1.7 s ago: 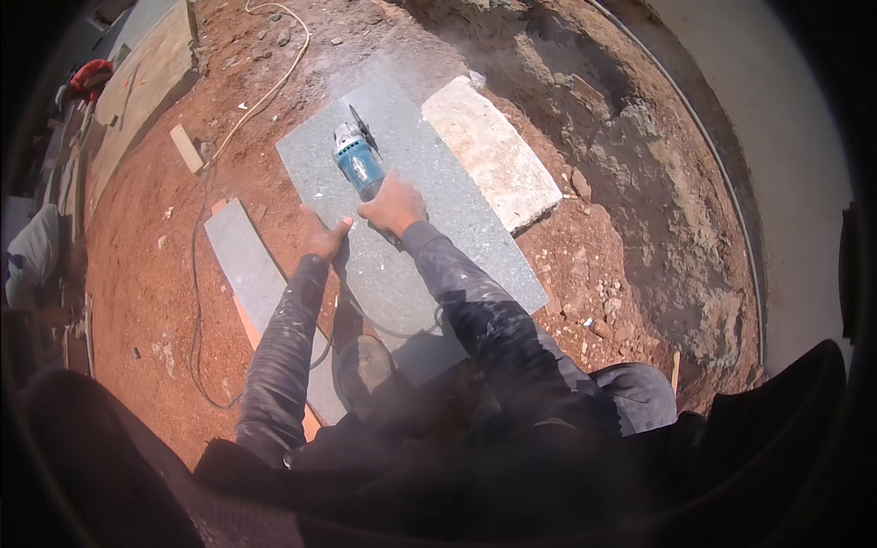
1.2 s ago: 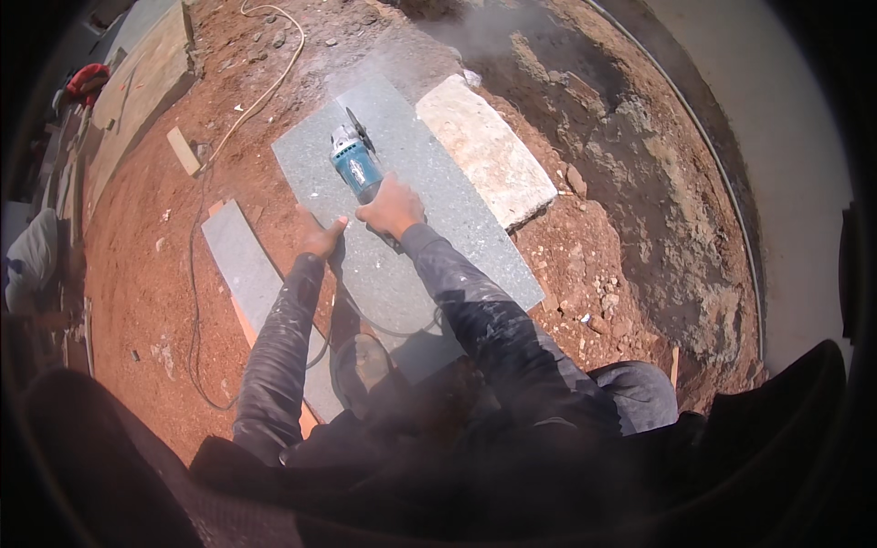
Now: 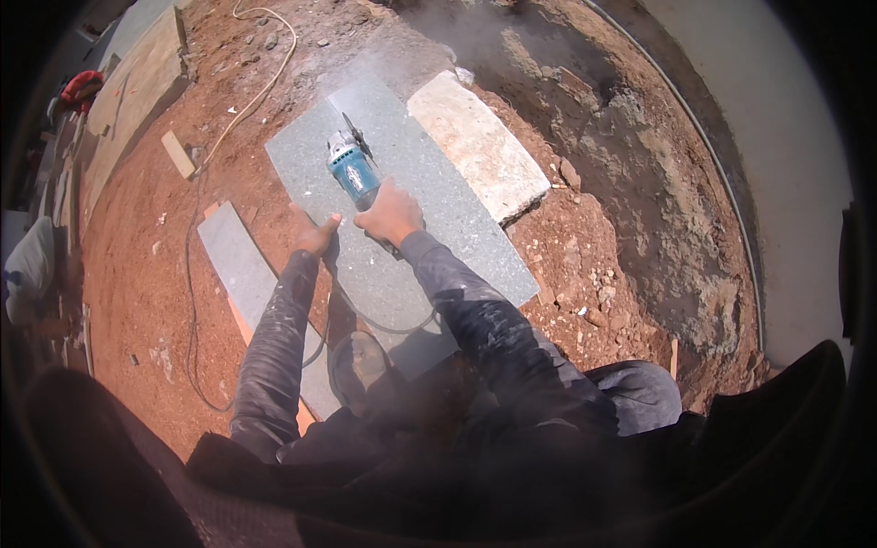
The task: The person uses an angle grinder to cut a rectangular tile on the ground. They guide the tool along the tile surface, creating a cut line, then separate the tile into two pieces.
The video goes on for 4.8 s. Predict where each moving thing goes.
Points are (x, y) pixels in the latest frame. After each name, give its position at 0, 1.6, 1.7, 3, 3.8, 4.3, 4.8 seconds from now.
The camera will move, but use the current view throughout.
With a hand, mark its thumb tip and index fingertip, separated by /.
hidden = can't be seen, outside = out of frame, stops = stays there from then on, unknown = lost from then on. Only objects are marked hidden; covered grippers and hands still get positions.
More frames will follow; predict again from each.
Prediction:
teal angle grinder: (354, 171) hidden (361, 183) (370, 194) (372, 200) (374, 203) (377, 208)

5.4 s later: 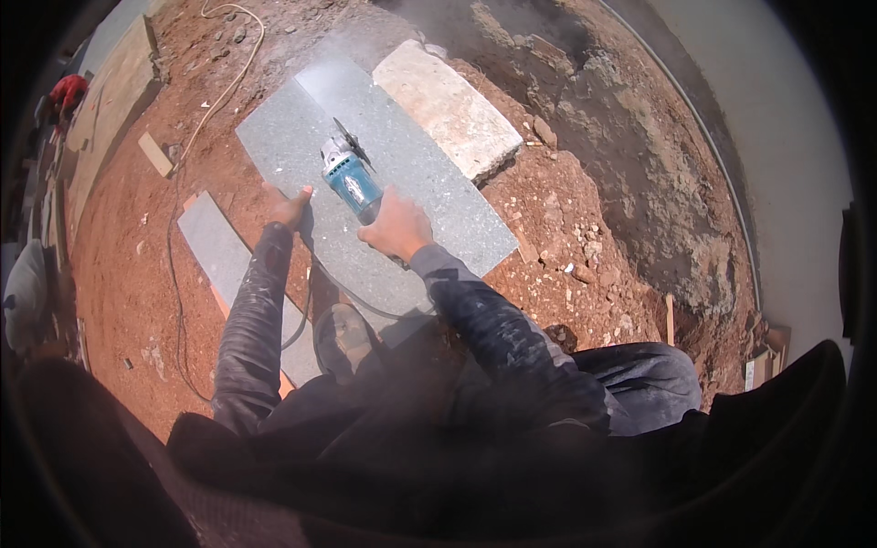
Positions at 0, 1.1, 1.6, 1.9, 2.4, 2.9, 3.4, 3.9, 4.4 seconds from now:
teal angle grinder: (351, 179) (354, 187) (358, 189) (360, 192) (368, 199) (396, 82) (366, 71) (428, 112) (453, 192)
black power cord: (203, 399) (203, 399) (203, 399) (203, 399) (203, 399) (251, 350) (301, 443) (295, 430) (227, 345)
left hand: (311, 188)/(263, 185) (306, 187)/(258, 182) (306, 186)/(259, 183) (308, 185)/(262, 183) (310, 190)/(269, 180) (395, 308)/(387, 264) (284, 437)/(281, 439) (343, 428)/(341, 423) (371, 271)/(324, 247)
right hand: (369, 231)/(391, 200) (374, 238)/(396, 206) (377, 242)/(399, 210) (379, 245)/(401, 213) (386, 254)/(407, 223) (389, 133)/(411, 113) (360, 115)/(377, 101) (422, 165)/(441, 143) (451, 256)/(479, 215)

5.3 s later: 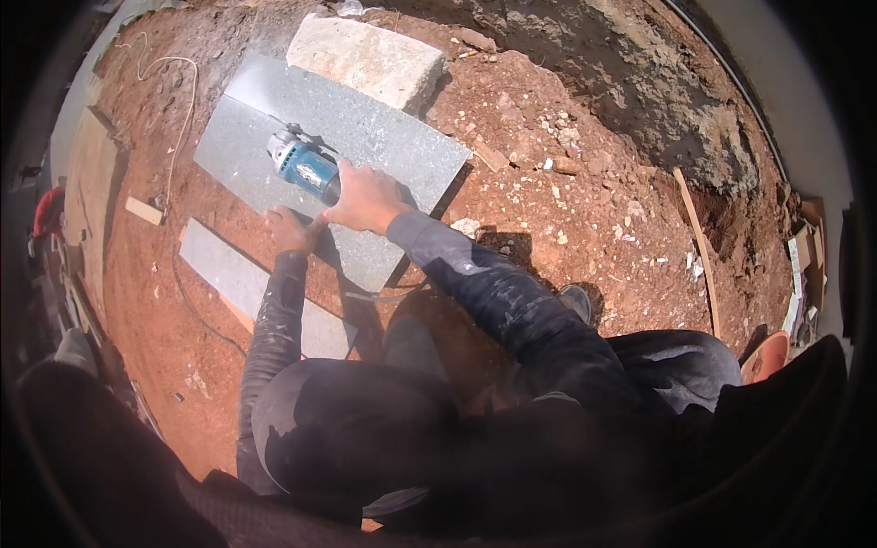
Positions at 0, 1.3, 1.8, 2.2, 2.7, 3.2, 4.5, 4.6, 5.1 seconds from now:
teal angle grinder: (310, 167) (309, 165) (306, 165) (306, 163) (309, 165) (313, 169) (321, 172) stops
right hand: (328, 215)/(348, 174) (328, 214)/(349, 173) (331, 216)/(348, 170) (323, 216)/(347, 168) (328, 213)/(349, 171) (330, 218)/(355, 172) (350, 216)/(366, 179) (352, 216)/(367, 181) (357, 220)/(370, 185)

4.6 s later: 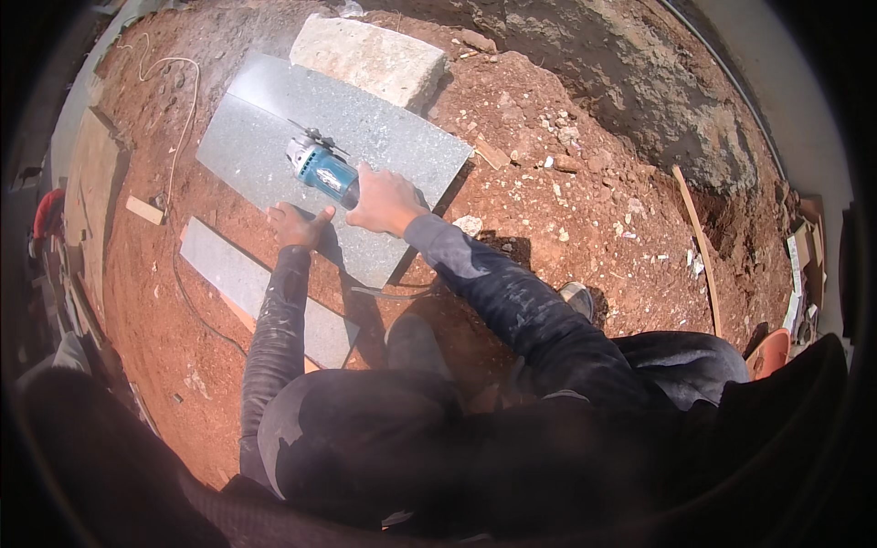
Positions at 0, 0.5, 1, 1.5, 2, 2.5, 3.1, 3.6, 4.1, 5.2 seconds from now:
teal angle grinder: (325, 170) (329, 174) (333, 176) (337, 180) (341, 181) (345, 185) (351, 187) (358, 191) (363, 196) (383, 208)
right hand: (355, 214)/(369, 179) (360, 217)/(373, 182) (364, 219)/(376, 184) (367, 222)/(381, 187) (371, 224)/(385, 189) (375, 226)/(390, 192) (381, 231)/(396, 196) (391, 238)/(403, 199) (398, 241)/(410, 204) (418, 253)/(430, 218)

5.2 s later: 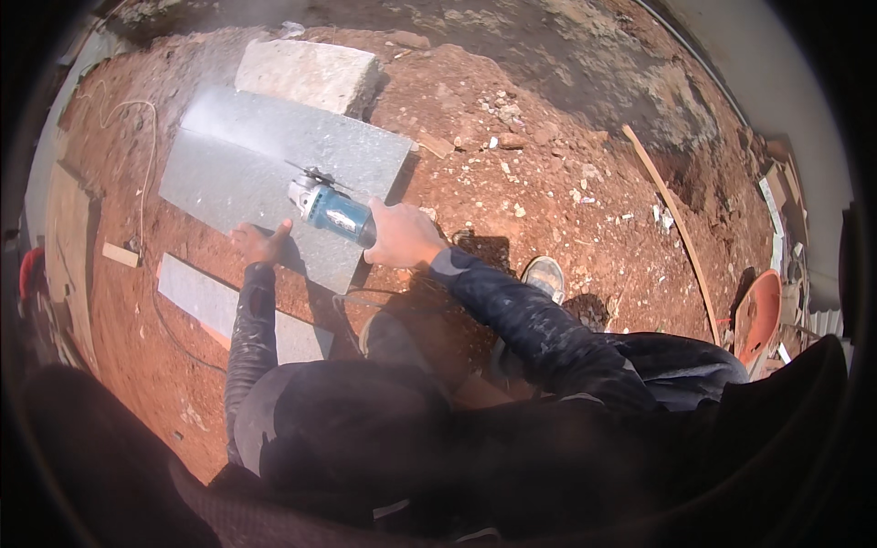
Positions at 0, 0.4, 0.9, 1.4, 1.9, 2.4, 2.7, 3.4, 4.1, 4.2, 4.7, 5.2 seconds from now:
teal angle grinder: (336, 212) (343, 215) (354, 219) (362, 225) (379, 232) (405, 241) (459, 260) (454, 216) (257, 130) (236, 133) (199, 153) (176, 159)
right hand: (375, 250)/(383, 215) (380, 255)/(389, 216) (391, 260)/(398, 225) (398, 266)/(406, 227) (414, 270)/(418, 230) (442, 282)/(444, 240) (484, 303)/(483, 260) (470, 265)/(475, 216) (285, 173)/(296, 124) (261, 169)/(270, 123) (216, 177)/(226, 147) (200, 183)/(209, 149)

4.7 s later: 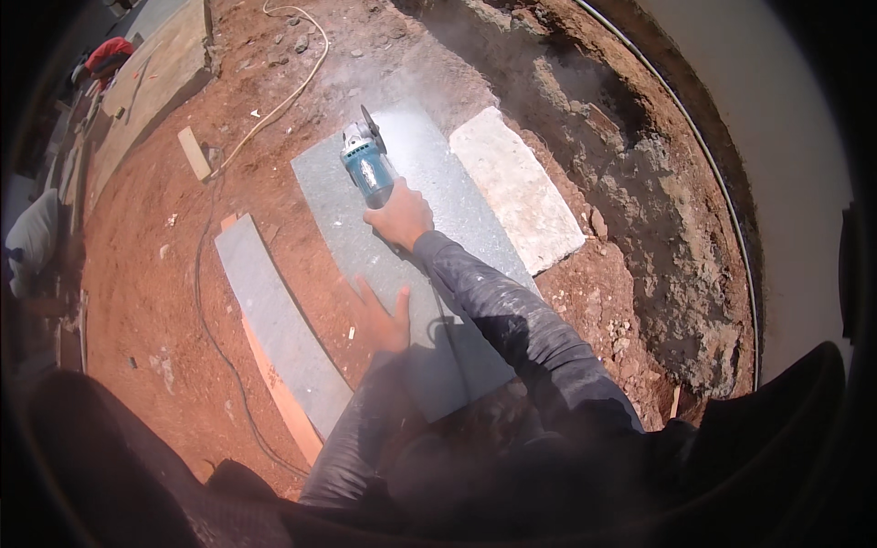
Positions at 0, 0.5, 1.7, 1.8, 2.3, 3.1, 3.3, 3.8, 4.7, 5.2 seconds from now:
teal angle grinder: (370, 169) (353, 162) (397, 36) (400, 34) (376, 62) (382, 109) (366, 113) (343, 126) stops
black power cord: (265, 444) (265, 444) (275, 424) (336, 418) (244, 385) (272, 373) (269, 355) stops
left hand: (406, 290)/(355, 276) (404, 293)/(360, 276) (290, 411)/(272, 396) (338, 403)/(324, 395) (237, 373)/(232, 365) (398, 286)/(373, 260) (395, 292)/(369, 266) unknown
right hand: (372, 213)/(398, 186) (362, 215)/(391, 184) (398, 90)/(419, 70) (405, 95)/(422, 74) (385, 115)/(402, 97) (393, 151)/(416, 127) (375, 161)/(396, 137) (351, 169)/(369, 147) (344, 167)/(369, 145) (342, 165)/(369, 147)

